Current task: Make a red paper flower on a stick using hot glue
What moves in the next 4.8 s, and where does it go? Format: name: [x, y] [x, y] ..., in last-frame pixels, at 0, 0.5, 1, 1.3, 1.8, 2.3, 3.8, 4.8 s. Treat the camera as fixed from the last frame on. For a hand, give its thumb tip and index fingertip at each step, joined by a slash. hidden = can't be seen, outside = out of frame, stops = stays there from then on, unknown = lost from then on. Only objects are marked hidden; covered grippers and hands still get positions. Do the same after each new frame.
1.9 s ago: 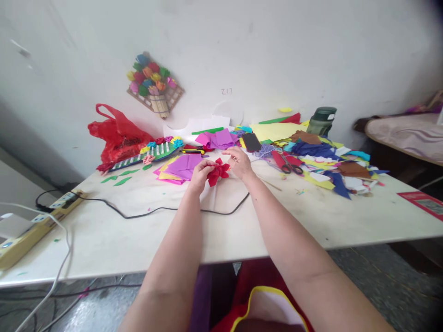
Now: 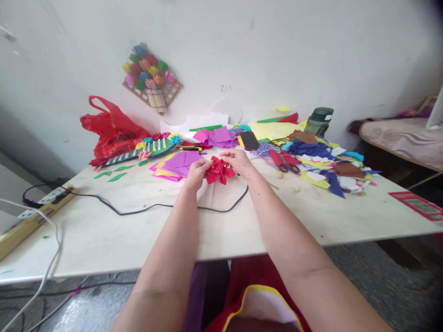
red paper flower: [219, 171] [217, 169] [217, 169] [212, 165] [213, 164] [214, 161] [206, 157] [203, 158]
thin wooden stick: [267, 182] [267, 182] [267, 182] [267, 182] [267, 182] [267, 182] [273, 183] [244, 163]
left hand: [216, 162]/[209, 168] [215, 157]/[209, 165] [215, 158]/[209, 166] [208, 155]/[204, 163] [204, 156]/[206, 158] [210, 164]/[209, 155] [205, 161]/[203, 159] [201, 162]/[198, 160]
right hand: [221, 159]/[220, 158] [225, 162]/[218, 163] [224, 164]/[220, 163] [221, 161]/[220, 158] [223, 161]/[224, 162] [224, 160]/[227, 160] [243, 172]/[247, 167] [245, 166]/[242, 162]

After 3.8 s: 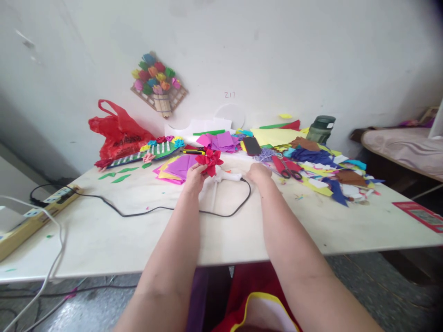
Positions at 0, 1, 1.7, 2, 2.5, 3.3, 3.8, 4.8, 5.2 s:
thin wooden stick: [276, 188] [247, 168] [228, 164] [226, 165] [225, 166] [226, 165] [228, 164] [232, 147] [236, 146]
left hand: [209, 165]/[207, 162] [204, 165]/[201, 163] [205, 167]/[203, 164] [205, 167]/[204, 165] [208, 169]/[207, 167] [208, 167]/[207, 165] [207, 163]/[203, 163] [219, 167]/[213, 160] [215, 161]/[213, 154]
right hand: [245, 176]/[249, 172] [247, 171]/[245, 167] [232, 164]/[229, 163] [232, 164]/[229, 164] [228, 169]/[223, 162] [232, 167]/[227, 166] [224, 166]/[227, 172] [225, 161]/[228, 162] [228, 161]/[234, 162]

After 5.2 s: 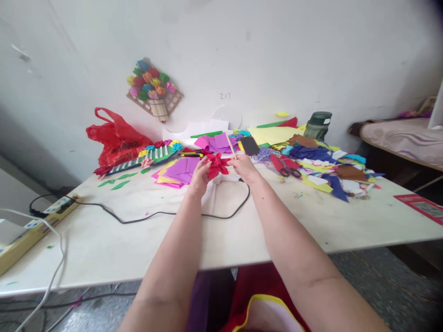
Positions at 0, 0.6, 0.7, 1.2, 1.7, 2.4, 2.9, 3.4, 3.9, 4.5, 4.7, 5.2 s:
red paper flower: [216, 165] [218, 174] [219, 174] [218, 176] [216, 175] [216, 177] [217, 178] [219, 179] stops
thin wooden stick: [231, 148] [225, 148] [224, 148] [220, 151] [217, 154] [216, 162] [216, 163] [216, 163] [216, 164] [216, 164] [214, 166] [213, 166]
left hand: [212, 163]/[210, 157] [207, 172]/[213, 162] [208, 173]/[214, 164] [211, 173]/[217, 167] [209, 169]/[211, 167] [211, 170]/[213, 171] [213, 171]/[212, 173] [219, 172]/[216, 175] stops
right hand: [226, 162]/[231, 163] [224, 164]/[227, 165] [224, 164]/[228, 165] [223, 165]/[225, 167] [220, 163]/[221, 164] [222, 171]/[217, 168] [222, 168]/[223, 173] [223, 169]/[224, 173] [222, 170]/[220, 171] [221, 169]/[214, 164] [220, 170]/[214, 169] [217, 171]/[216, 172]

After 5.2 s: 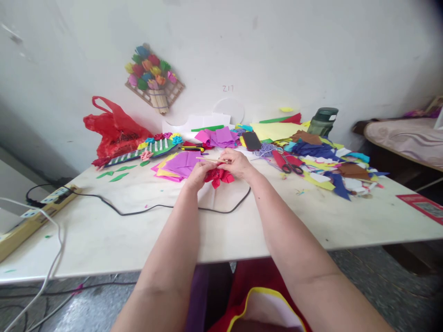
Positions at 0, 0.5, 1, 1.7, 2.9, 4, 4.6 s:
thin wooden stick: [213, 160] [220, 147] [224, 157] [220, 163] stops
right hand: [218, 165]/[217, 166] [222, 154]/[227, 163] [223, 161]/[218, 158] [225, 164]/[222, 162] [222, 165]/[214, 163] stops

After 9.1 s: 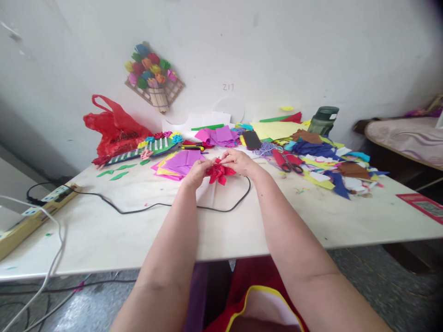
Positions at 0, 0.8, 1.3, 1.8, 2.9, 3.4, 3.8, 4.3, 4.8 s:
red paper flower: [219, 172] [216, 163] stops
thin wooden stick: [224, 163] [253, 158] stops
left hand: [217, 159]/[217, 165] [216, 162]/[212, 158] [211, 163]/[210, 159] [210, 163]/[211, 159] [211, 159]/[213, 155] [214, 161]/[215, 152] [212, 163]/[213, 154] [212, 160]/[212, 151] [213, 160]/[213, 161]

